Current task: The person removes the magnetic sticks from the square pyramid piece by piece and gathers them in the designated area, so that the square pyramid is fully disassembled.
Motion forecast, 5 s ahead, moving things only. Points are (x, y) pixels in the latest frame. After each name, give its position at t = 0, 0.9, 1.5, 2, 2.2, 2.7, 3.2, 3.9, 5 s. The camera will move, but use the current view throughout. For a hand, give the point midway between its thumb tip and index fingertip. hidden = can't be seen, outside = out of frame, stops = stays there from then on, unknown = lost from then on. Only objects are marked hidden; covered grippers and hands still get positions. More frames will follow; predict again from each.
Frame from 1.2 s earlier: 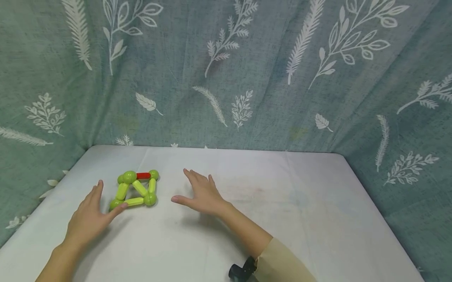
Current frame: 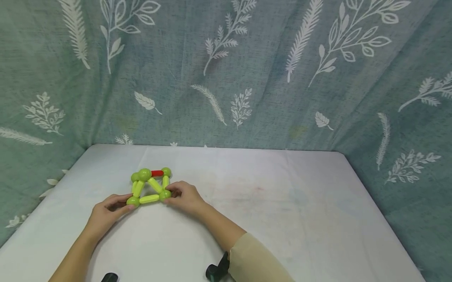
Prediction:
green magnetic ball-and-stick frame: (150, 188) (180, 187) (200, 193) (213, 200) (218, 204) (227, 214) (228, 224) (231, 225) (228, 216)
green magnetic ball: (144, 175) (177, 175) (198, 180) (213, 187) (218, 192) (227, 203) (228, 211) (232, 212) (229, 205)
red magnetic stick: (157, 173) (187, 173) (208, 179) (222, 186) (228, 191) (238, 200) (239, 209) (245, 201) (234, 191)
lime green magnetic stick: (155, 185) (187, 185) (207, 192) (220, 201) (225, 205) (235, 216) (236, 226) (239, 228) (240, 214)
lime green magnetic stick: (138, 189) (171, 189) (191, 193) (204, 201) (209, 205) (218, 215) (218, 224) (222, 224) (224, 221)
lime green magnetic stick: hidden hidden hidden (204, 186) (209, 190) (219, 199) (219, 206) (224, 207) (217, 205)
left hand: (126, 200) (160, 200) (179, 204) (191, 212) (195, 215) (204, 226) (210, 230) (213, 230) (210, 225)
right hand: (157, 195) (186, 193) (204, 202) (217, 212) (223, 217) (233, 230) (237, 223) (236, 205) (229, 218)

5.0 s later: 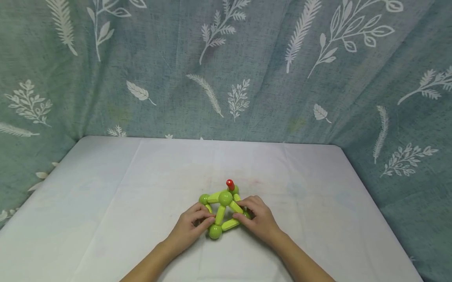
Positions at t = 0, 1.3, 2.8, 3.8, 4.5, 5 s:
green magnetic ball: (225, 198) (220, 200) (231, 206) (233, 198) (236, 200) (236, 201)
red magnetic stick: (230, 185) (220, 186) (218, 193) (226, 183) (238, 184) (242, 183)
lime green magnetic stick: (237, 208) (237, 204) hidden (245, 199) (248, 206) (247, 206)
lime green magnetic stick: (220, 215) (220, 219) (240, 222) (232, 216) (227, 215) (225, 212)
lime green magnetic stick: (213, 198) (209, 205) (219, 216) (213, 202) (218, 194) (222, 190)
left hand: (207, 219) (213, 200) (215, 219) (204, 202) (220, 218) (219, 215)
right hand: (226, 211) (231, 209) (219, 206) (225, 198) (227, 201) (226, 202)

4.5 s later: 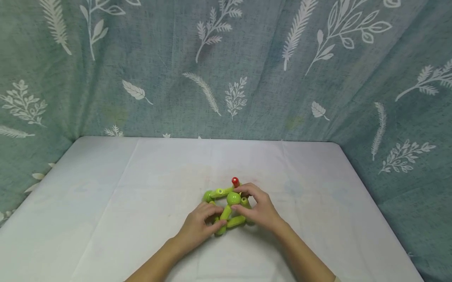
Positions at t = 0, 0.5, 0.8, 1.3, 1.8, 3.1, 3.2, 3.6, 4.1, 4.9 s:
green magnetic ball: (234, 199) (234, 200) (232, 200) (255, 174) (264, 162) (260, 157) stops
lime green magnetic stick: (225, 214) (223, 211) (222, 211) (223, 209) (223, 208) stops
right hand: (225, 200) (224, 201) (223, 201) (245, 174) (255, 162) (252, 155) (253, 154) (261, 161) (233, 177) (232, 176)

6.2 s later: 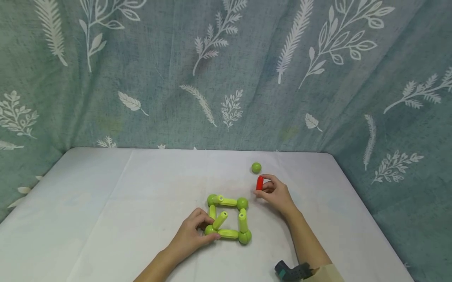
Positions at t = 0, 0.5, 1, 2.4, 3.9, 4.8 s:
green magnetic ball-and-stick frame: (227, 219) (227, 219) (226, 217) (223, 210) (231, 214) (232, 214)
lime green magnetic stick: (242, 222) (242, 222) (242, 222) (240, 209) (249, 197) (264, 183)
lime green magnetic stick: (220, 220) (220, 219) (220, 219) (218, 213) (240, 218) (240, 217)
lime green magnetic stick: (218, 199) (218, 198) (218, 198) (210, 196) (218, 213) (219, 212)
left hand: (210, 231) (210, 231) (209, 228) (197, 210) (206, 220) (206, 221)
right hand: (249, 184) (248, 185) (248, 185) (228, 212) (236, 197) (253, 183)

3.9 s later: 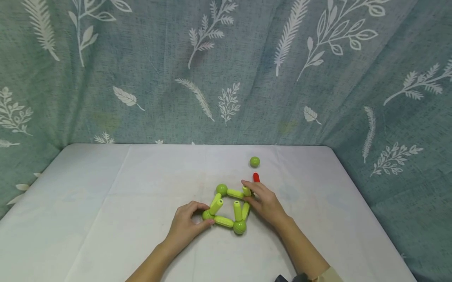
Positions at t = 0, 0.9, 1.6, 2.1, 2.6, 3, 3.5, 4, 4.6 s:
lime green magnetic stick: (246, 191) (262, 177) (268, 177) stops
lime green magnetic stick: (238, 211) (238, 211) (238, 211) (238, 211) (238, 211) (237, 212) (239, 208) (247, 196) (273, 182)
right hand: (234, 191) (251, 177) (259, 174) (244, 191) (226, 209) (224, 212) (225, 208) (234, 195) (262, 182)

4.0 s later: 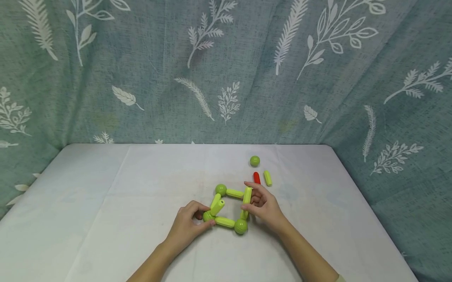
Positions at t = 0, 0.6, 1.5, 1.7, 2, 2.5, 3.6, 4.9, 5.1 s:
lime green magnetic stick: (247, 195) (273, 181) (276, 176) stops
lime green magnetic stick: (217, 208) (212, 203) (217, 206) (217, 206) (217, 206) (224, 209) (229, 216) (230, 207) (237, 198)
right hand: (234, 195) (262, 181) (266, 175) (271, 171) (262, 179) (231, 203) (233, 202) (218, 207) (225, 197)

